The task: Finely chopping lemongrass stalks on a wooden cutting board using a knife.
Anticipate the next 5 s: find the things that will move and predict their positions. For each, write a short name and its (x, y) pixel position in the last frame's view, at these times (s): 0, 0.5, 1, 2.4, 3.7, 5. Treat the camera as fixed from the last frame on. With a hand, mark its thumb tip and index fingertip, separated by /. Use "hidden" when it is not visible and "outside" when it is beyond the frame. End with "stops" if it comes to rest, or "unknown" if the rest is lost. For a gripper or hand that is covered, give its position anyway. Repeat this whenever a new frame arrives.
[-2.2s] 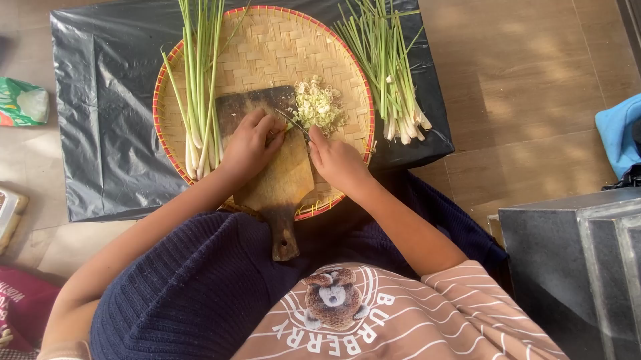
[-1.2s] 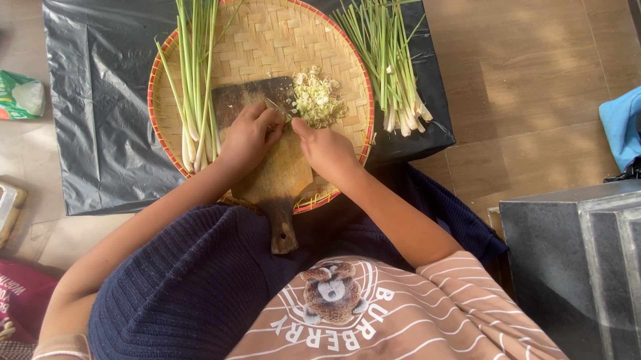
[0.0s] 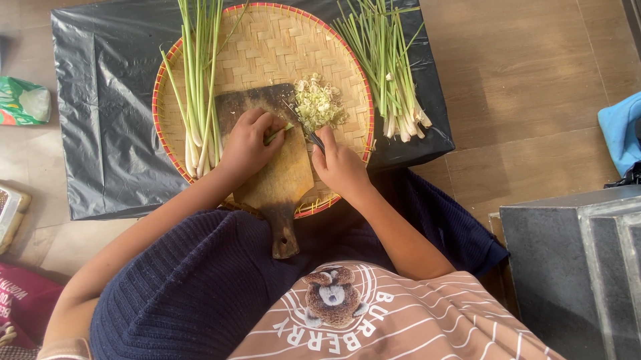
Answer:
small knife with dark handle: (303, 126) (300, 130) (313, 121) (317, 108) (300, 121) (299, 122)
right hand: (317, 148)/(318, 135) (314, 150)/(311, 136) (322, 138)/(317, 126) (330, 137)/(325, 109) (317, 145)/(313, 128) (319, 150)/(315, 126)

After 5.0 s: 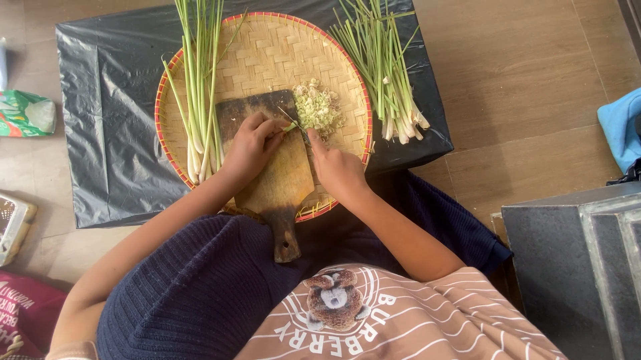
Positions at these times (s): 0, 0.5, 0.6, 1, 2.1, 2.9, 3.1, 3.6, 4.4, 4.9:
right hand: (318, 153)/(314, 129) (316, 154)/(310, 137) (317, 153)/(309, 137) (315, 150)/(303, 134) (316, 152)/(312, 138) (322, 161)/(313, 148) (314, 154)/(310, 143) (313, 153)/(312, 142) (320, 159)/(312, 145) (314, 150)/(312, 136)

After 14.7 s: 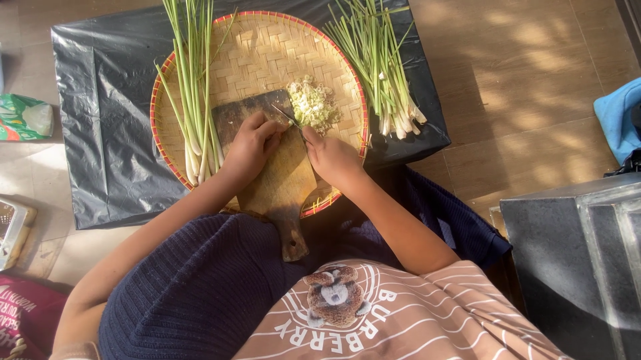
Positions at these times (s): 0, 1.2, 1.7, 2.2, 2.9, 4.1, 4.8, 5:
right hand: (311, 144)/(305, 136) (313, 152)/(313, 143) (314, 151)/(309, 142) (321, 157)/(312, 143) (310, 149)/(309, 142) (313, 146)/(315, 133) stops

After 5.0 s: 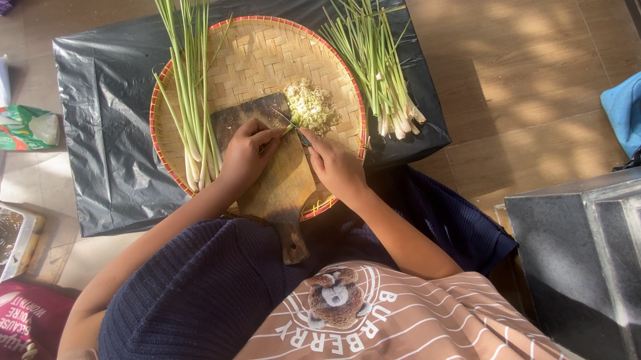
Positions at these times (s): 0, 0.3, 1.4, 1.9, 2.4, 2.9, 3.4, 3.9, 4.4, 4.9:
right hand: (315, 151)/(303, 129) (314, 152)/(302, 130) (315, 152)/(303, 126) (314, 152)/(309, 131) (314, 153)/(305, 136) (312, 150)/(300, 135) (310, 152)/(304, 136) (316, 150)/(315, 136) (314, 152)/(313, 140) (314, 153)/(313, 141)

